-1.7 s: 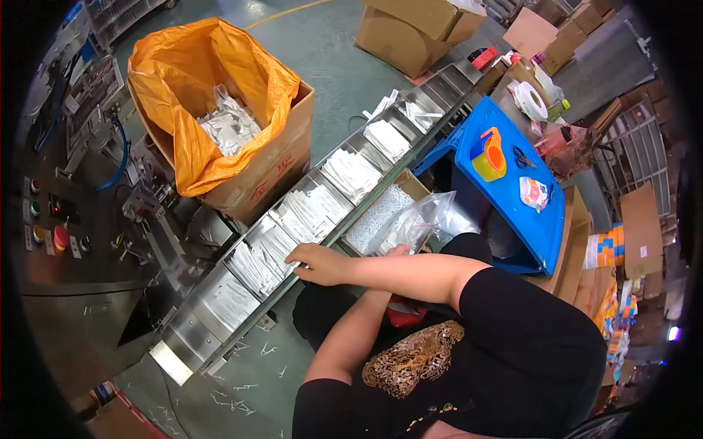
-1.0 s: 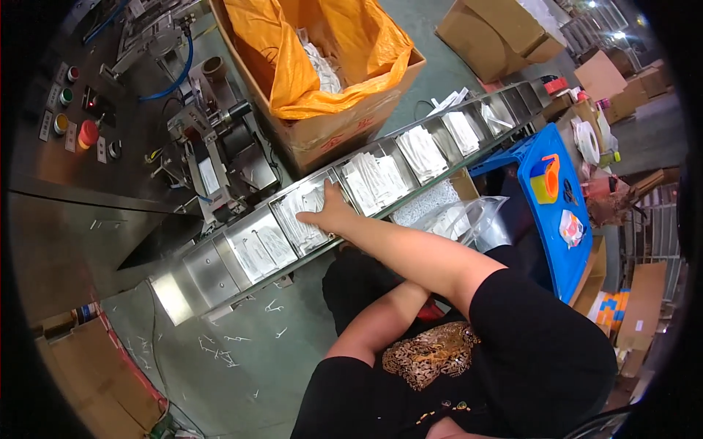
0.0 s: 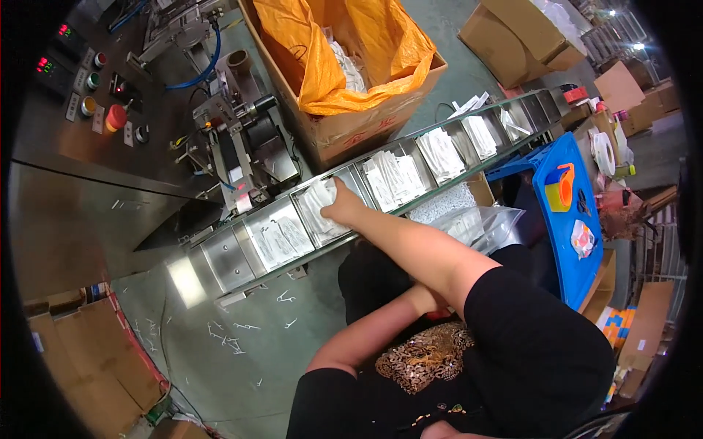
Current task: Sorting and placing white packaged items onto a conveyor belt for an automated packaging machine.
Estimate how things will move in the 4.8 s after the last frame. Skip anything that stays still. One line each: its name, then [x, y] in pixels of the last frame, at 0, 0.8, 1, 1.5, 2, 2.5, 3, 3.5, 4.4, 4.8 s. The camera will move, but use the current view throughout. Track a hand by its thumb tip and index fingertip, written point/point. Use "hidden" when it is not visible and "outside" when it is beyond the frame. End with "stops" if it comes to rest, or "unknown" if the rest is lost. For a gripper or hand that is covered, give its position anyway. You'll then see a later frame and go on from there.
bundle of white packets: [322, 206] [393, 273] [400, 300] [407, 336] [409, 346] [408, 345] [414, 346] [413, 345] [420, 353] [437, 332]
left hand: [463, 286]/[466, 275] [395, 268]/[366, 234] [391, 309]/[358, 260] [400, 339]/[381, 298] [403, 342]/[384, 310] [381, 333]/[387, 312] [395, 343]/[395, 312] [378, 355]/[391, 311] [393, 360]/[406, 312] [410, 350]/[413, 293]
right hand: [326, 211]/[340, 175] [397, 290]/[403, 226] [401, 321]/[408, 251] [398, 352]/[419, 314] [402, 370]/[414, 336] [407, 378]/[414, 345] [407, 365]/[425, 335] [405, 364]/[420, 322] [405, 358]/[427, 337] [427, 348]/[440, 300]

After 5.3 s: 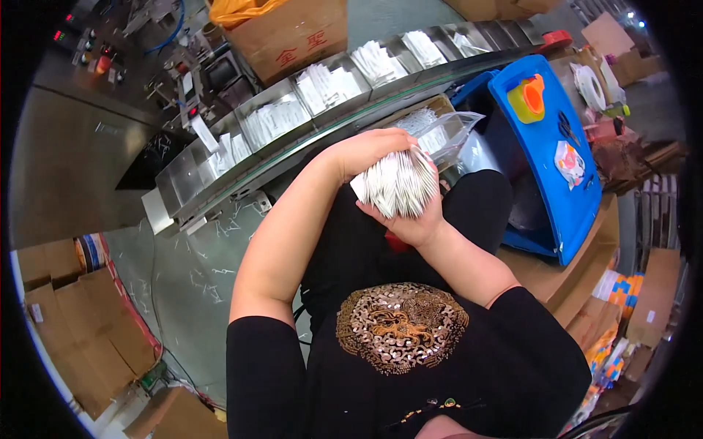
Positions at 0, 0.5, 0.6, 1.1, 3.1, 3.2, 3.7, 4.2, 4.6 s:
bundle of white packets: [397, 183] [424, 178] [483, 155] [426, 145] hidden hidden hidden hidden hidden
bundle of white packets: [277, 120] [277, 120] [277, 120] [277, 120] [251, 137] [254, 132] [250, 134] [342, 86] hidden
clear plastic bag: [448, 138] [448, 138] [448, 138] [443, 141] [433, 132] [433, 132] [433, 131] [442, 130] [465, 136]
left hand: [411, 140]/[422, 149] [412, 142]/[414, 127] [399, 156]/[398, 144] [405, 165]/[406, 134] [415, 169]/[416, 138] [416, 169]/[416, 139] [417, 168]/[417, 138] [422, 165]/[418, 139] [422, 167]/[415, 134]
right hand: [426, 156]/[388, 146] [453, 164]/[430, 150] [495, 150]/[482, 138] [422, 155]/[431, 130] [240, 130]/[265, 120] [238, 126]/[266, 116] [234, 144]/[261, 116] [342, 105]/[347, 85] [404, 152]/[403, 143]

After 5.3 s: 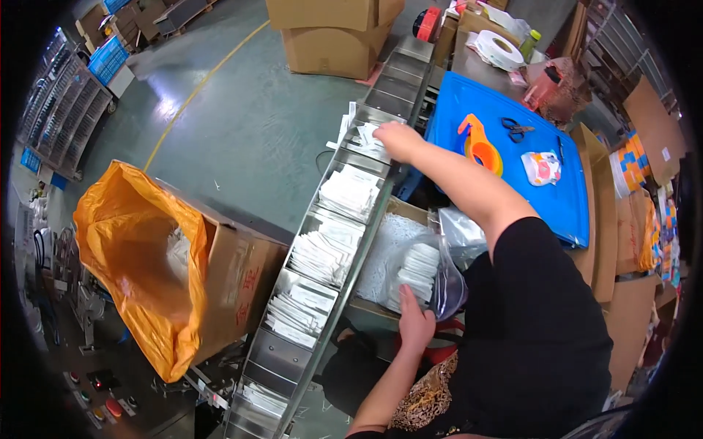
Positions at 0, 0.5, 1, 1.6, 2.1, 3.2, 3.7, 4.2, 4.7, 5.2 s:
bundle of white packets: [368, 142] [377, 151] [371, 161] [374, 158] [386, 138] [487, 304] [489, 312] [535, 247] [410, 264] hidden
clear plastic bag: [426, 275] [422, 274] [422, 277] [427, 275] [431, 273] [445, 276] [445, 276] [445, 276] [423, 267] [423, 270]
right hand: [390, 146]/[385, 143] [383, 138]/[384, 134] [360, 155]/[367, 140] [360, 160]/[357, 155] [383, 147]/[375, 129] [498, 329]/[528, 290] [502, 335]/[533, 299] [533, 273]/[545, 235] [406, 298]/[402, 263] [379, 205]/[381, 190]

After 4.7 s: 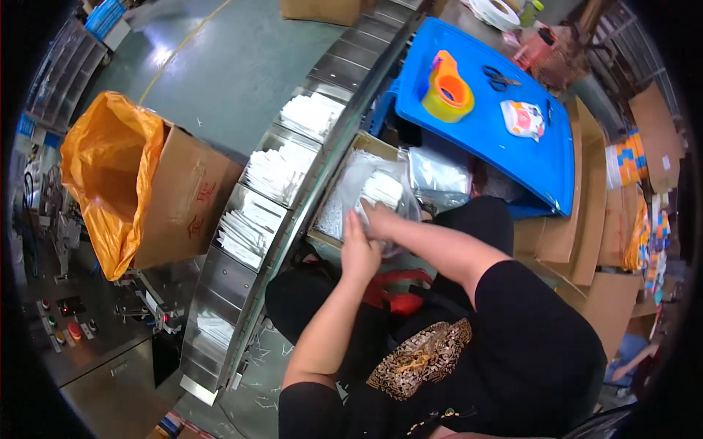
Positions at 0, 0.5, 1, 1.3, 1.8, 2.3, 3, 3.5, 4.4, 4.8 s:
bundle of white packets: [311, 115] [311, 115] [305, 126] [311, 119] [348, 105] [374, 191] hidden hidden hidden hidden
bundle of white packets: hidden hidden hidden hidden [308, 124] [308, 124] [311, 128] [304, 138] [372, 206] hidden
left hand: [372, 241]/[351, 211] [386, 240]/[365, 207] [392, 240]/[368, 207] [387, 236]/[365, 205] [374, 226]/[351, 198] [381, 237]/[357, 207] [382, 236]/[360, 206] unknown
right hand: [365, 235]/[365, 198] [337, 127]/[344, 117] [296, 138]/[306, 103] [305, 129]/[305, 96] [351, 101]/[347, 82] [367, 210]/[366, 163] [305, 123]/[316, 104] [283, 133]/[306, 135] [356, 229]/[357, 212] [354, 178]/[360, 170]

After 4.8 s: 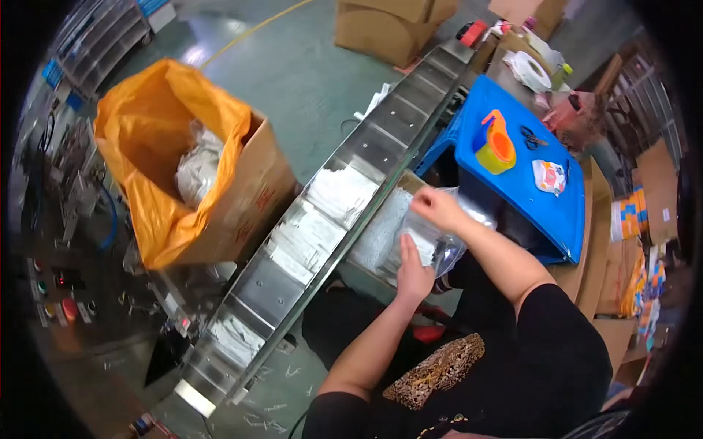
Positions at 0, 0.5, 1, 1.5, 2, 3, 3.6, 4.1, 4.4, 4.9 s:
bundle of white packets: [342, 194] [332, 203] [332, 201] [354, 169] [429, 261] [507, 305] [517, 308] [510, 329] stops
left hand: [426, 268]/[406, 235] [433, 265]/[410, 238] [428, 266]/[410, 234] [422, 258]/[401, 229] [421, 261]/[399, 233] [486, 283]/[484, 269] [509, 300]/[500, 274] [504, 313]/[498, 291] [503, 313]/[501, 293] [497, 306]/[500, 293]
right hand: [407, 213]/[410, 206] [312, 195]/[341, 165] [323, 213]/[328, 174] [352, 166]/[350, 148] [428, 272]/[434, 228] [509, 322]/[523, 268] [493, 341]/[528, 293] [489, 357]/[520, 313] [485, 366]/[520, 318] [484, 357]/[532, 318]

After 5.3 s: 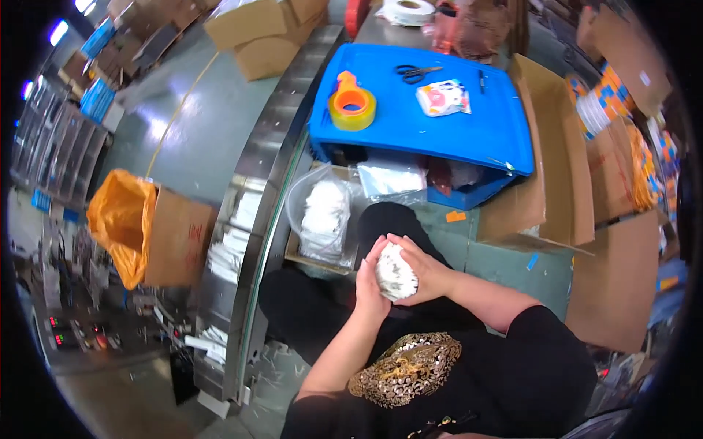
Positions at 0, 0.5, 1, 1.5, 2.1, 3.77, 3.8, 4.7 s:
bundle of white packets: [395, 272] [311, 205] [313, 213] hidden hidden hidden hidden hidden
bundle of white packets: [228, 254] [228, 254] [228, 254] [228, 254] [228, 254] [238, 252] [237, 255] [231, 236]
clear plastic bag: [322, 213] [324, 229] [322, 210] [322, 218] [325, 206] [352, 192] [344, 192] [334, 207]
left hand: [363, 257]/[385, 239] [320, 245]/[306, 230] [321, 239]/[298, 220] [335, 227]/[320, 216] [338, 232]/[324, 216] [341, 210]/[337, 205] [335, 211]/[328, 204] [337, 229]/[323, 215]
right hand: [399, 299]/[399, 252] [317, 218]/[302, 178] [310, 219]/[304, 198] [257, 228]/[250, 202] [240, 231]/[242, 209] [234, 259]/[240, 228] [233, 262]/[238, 228] [236, 232]/[232, 214]

